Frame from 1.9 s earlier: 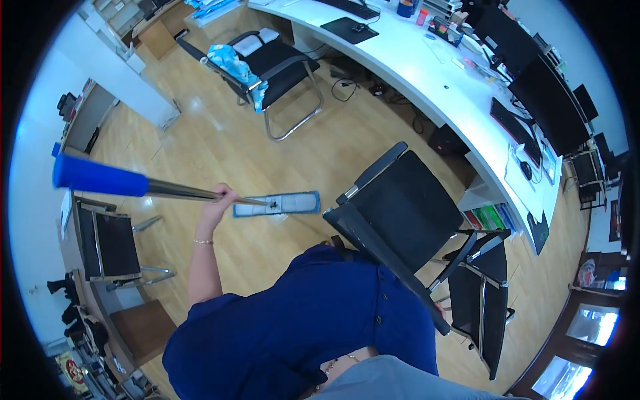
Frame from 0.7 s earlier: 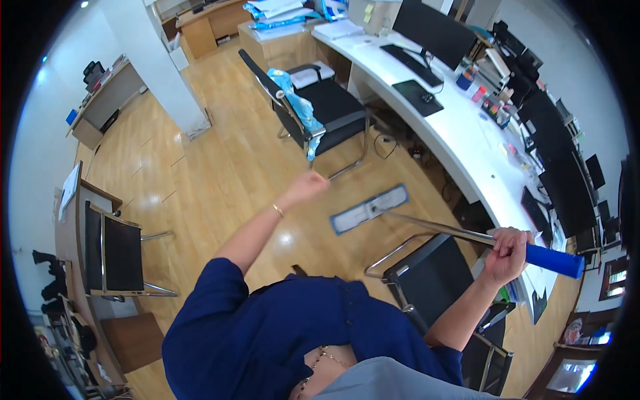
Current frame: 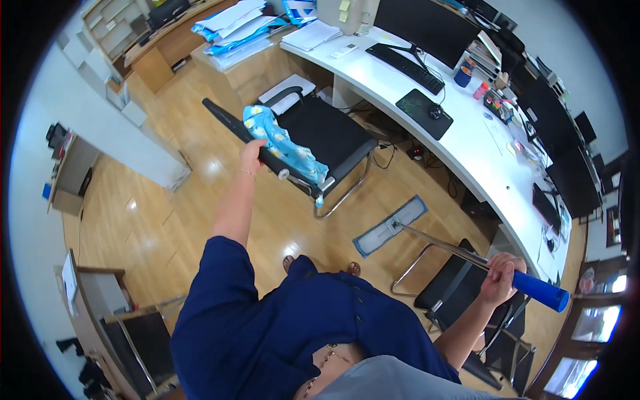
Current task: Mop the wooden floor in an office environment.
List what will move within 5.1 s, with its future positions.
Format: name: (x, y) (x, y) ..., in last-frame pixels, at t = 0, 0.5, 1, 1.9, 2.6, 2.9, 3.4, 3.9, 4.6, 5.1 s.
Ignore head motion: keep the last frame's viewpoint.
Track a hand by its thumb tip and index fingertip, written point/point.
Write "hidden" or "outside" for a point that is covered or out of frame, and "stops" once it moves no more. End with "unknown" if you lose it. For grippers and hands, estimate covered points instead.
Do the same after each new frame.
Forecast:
flat mop with metal pole and blue grip: (455, 251) (432, 243) (420, 179) (463, 175) (452, 234) (430, 193) (388, 145) (403, 164) (402, 141) (423, 121)
black armchair with blue floral cloth: (300, 142) (279, 149) (237, 194) (217, 220) stops
white remote control: (343, 50) (343, 50) (343, 50) (343, 50) (343, 50) (343, 50) (343, 50) (343, 50) (343, 50) (359, 54)
left hand: (267, 140)/(266, 140) (223, 148)/(220, 146) (160, 219)/(158, 219) (351, 207)/(352, 182) (450, 271)/(449, 268) (427, 225)/(427, 224) (382, 165)/(376, 165) (408, 192)/(401, 193) (381, 156)/(378, 155) (353, 65)/(345, 55)
right hand: (512, 264)/(503, 272) (499, 258)/(491, 265) (474, 157)/(471, 168) (541, 208)/(537, 196) (570, 341)/(563, 342) (558, 264)/(557, 258) (471, 168)/(469, 168) (533, 197)/(531, 193) (486, 154)/(482, 157) (484, 148)/(479, 146)

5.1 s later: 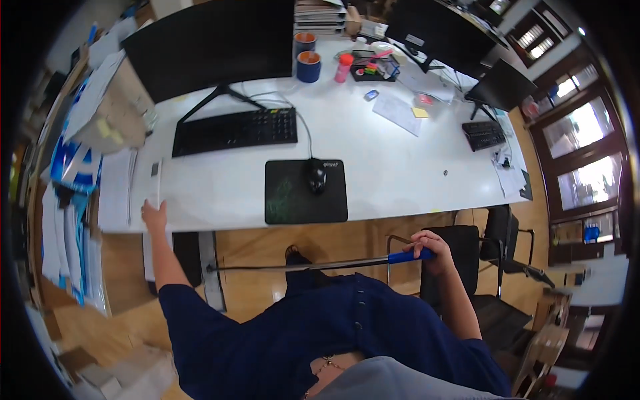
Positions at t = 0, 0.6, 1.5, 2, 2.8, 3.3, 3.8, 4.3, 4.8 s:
flat mop with metal pole and blue grip: (315, 266) (334, 227) (395, 217) (299, 258) (272, 310) (261, 324) (363, 278) (434, 273) (399, 289)
white remote control: (155, 183) (158, 186) (399, 119) stops
left hand: (165, 203)/(146, 200) (168, 195)/(163, 201) (394, 145)/(390, 137) (297, 262)/(289, 254) (288, 294)/(284, 294) (259, 312)/(257, 310) (350, 265)/(344, 266) (443, 268)/(440, 266) (382, 274)/(381, 273)
right hand: (425, 241)/(416, 240) (417, 203)/(406, 205) (406, 214)/(401, 218) (414, 222)/(416, 225) (400, 290)/(399, 287) (347, 325)/(353, 324) (497, 273)/(498, 272) (559, 296)/(559, 298) (487, 348)/(480, 351)

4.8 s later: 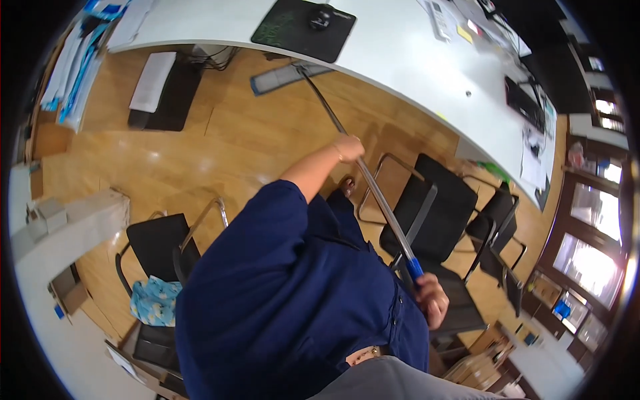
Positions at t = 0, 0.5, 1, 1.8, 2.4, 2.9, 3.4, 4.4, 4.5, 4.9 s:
flat mop with metal pole and blue grip: (362, 167) (384, 238) (386, 173) (351, 306) (220, 287) (327, 354) (375, 374) (265, 393) (238, 368) (182, 339)
black armchair with blue floral cloth: (160, 285) (160, 285) (160, 285) (160, 285) (160, 285) (160, 285) (160, 285) (177, 296) (177, 299) (170, 304)
left hand: (355, 159)/(354, 158) (378, 244)/(377, 243) (382, 162)/(382, 159) (361, 286)/(357, 283) (239, 247)/(235, 243) (348, 316)/(346, 314) (230, 366)/(217, 363) (180, 348)/(179, 344) (183, 348)/(183, 346) (176, 357)/(177, 348)
right hand: (436, 309)/(424, 308) outside (404, 313)/(394, 314) outside (265, 382)/(271, 369) outside outside outside (227, 366)/(226, 357) (199, 357)/(196, 344)

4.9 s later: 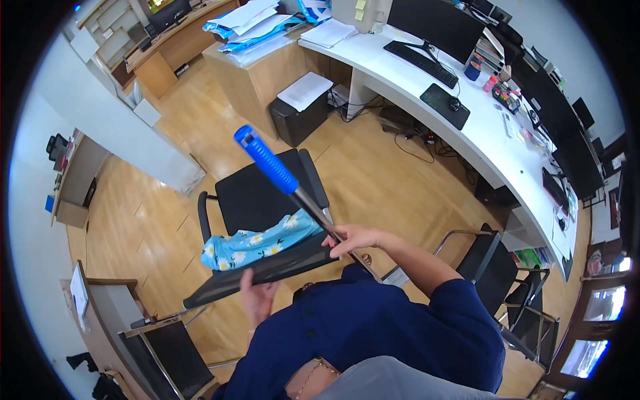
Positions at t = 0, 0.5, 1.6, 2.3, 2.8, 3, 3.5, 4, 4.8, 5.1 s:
flat mop with metal pole and blue grip: (325, 225) (332, 251) (467, 219) outside outside outside (516, 347) (513, 299) (548, 309) (523, 335)
black armchair with blue floral cloth: (265, 232) (271, 223) (348, 137) (362, 151) stops
black mesh armchair with chrome frame: (490, 275) (490, 275) (490, 275) (490, 275) (499, 288) (494, 282) (494, 274) (475, 239) (447, 210) (447, 210)
left hand: (249, 272)/(257, 265) (189, 272)/(186, 264) (306, 108)/(304, 101) (417, 268)/(430, 258) (493, 321)/(507, 304) (494, 312)/(501, 308) (494, 280)/(499, 278) (470, 230)/(474, 228) (443, 271)/(442, 263) (511, 338)/(519, 328)
right hand: (332, 255)/(326, 246) (339, 282)/(334, 274) (443, 223)/(442, 229) unknown

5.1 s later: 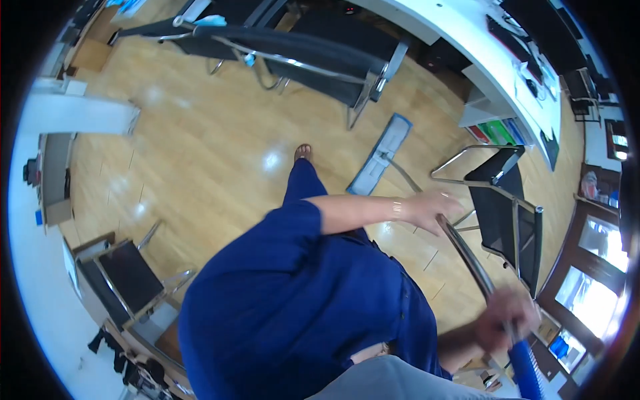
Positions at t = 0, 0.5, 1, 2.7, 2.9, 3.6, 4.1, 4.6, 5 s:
flat mop with metal pole and blue grip: (445, 224) (412, 285) (284, 243) (452, 316) (462, 310) (500, 253) (484, 177) (507, 167) (501, 162)
left hand: (441, 230)/(456, 215) (422, 287)/(420, 283) (320, 230)/(323, 225) (445, 290)/(444, 289) (451, 283)/(447, 281) (475, 251)/(474, 250) (458, 182)/(456, 180) (482, 177)/(478, 171) (475, 169)/(476, 161)
right hand: (497, 353)/(504, 311) outside outside outside outside (556, 377)/(550, 372) (544, 303)/(534, 309) (558, 263)/(554, 271) (527, 236)/(528, 241)

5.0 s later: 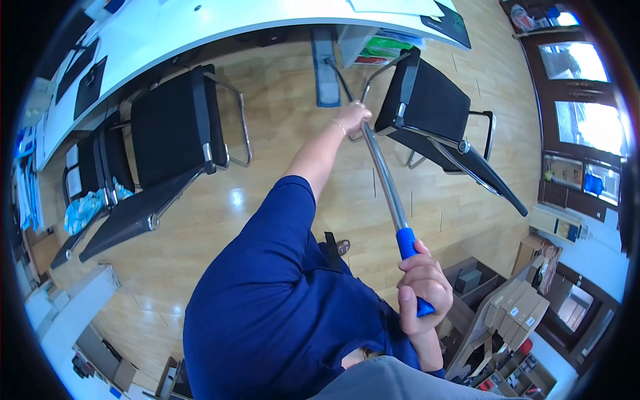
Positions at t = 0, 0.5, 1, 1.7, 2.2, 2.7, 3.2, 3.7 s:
flat mop with metal pole and blue grip: (366, 130) (388, 178) (375, 121) (421, 303) (467, 340) (491, 258) (509, 222) (465, 179)
black mesh armchair with chrome frame: (435, 118) (435, 118) (435, 118) (435, 118) (435, 118) (443, 121) (423, 128) (339, 118)
left hand: (365, 130)/(359, 122) (384, 166)/(375, 163) (367, 113)/(361, 114) (406, 275)/(403, 275) (442, 300)/(450, 294) (455, 154)/(460, 145) (426, 160)/(424, 156) (271, 188)/(281, 178)
right hand: (403, 288)/(408, 293) (443, 353)/(443, 346) (405, 252)/(409, 258) (474, 392)/(472, 390) outside (489, 248)/(502, 243) (502, 214)/(507, 204) (448, 191)/(452, 170)

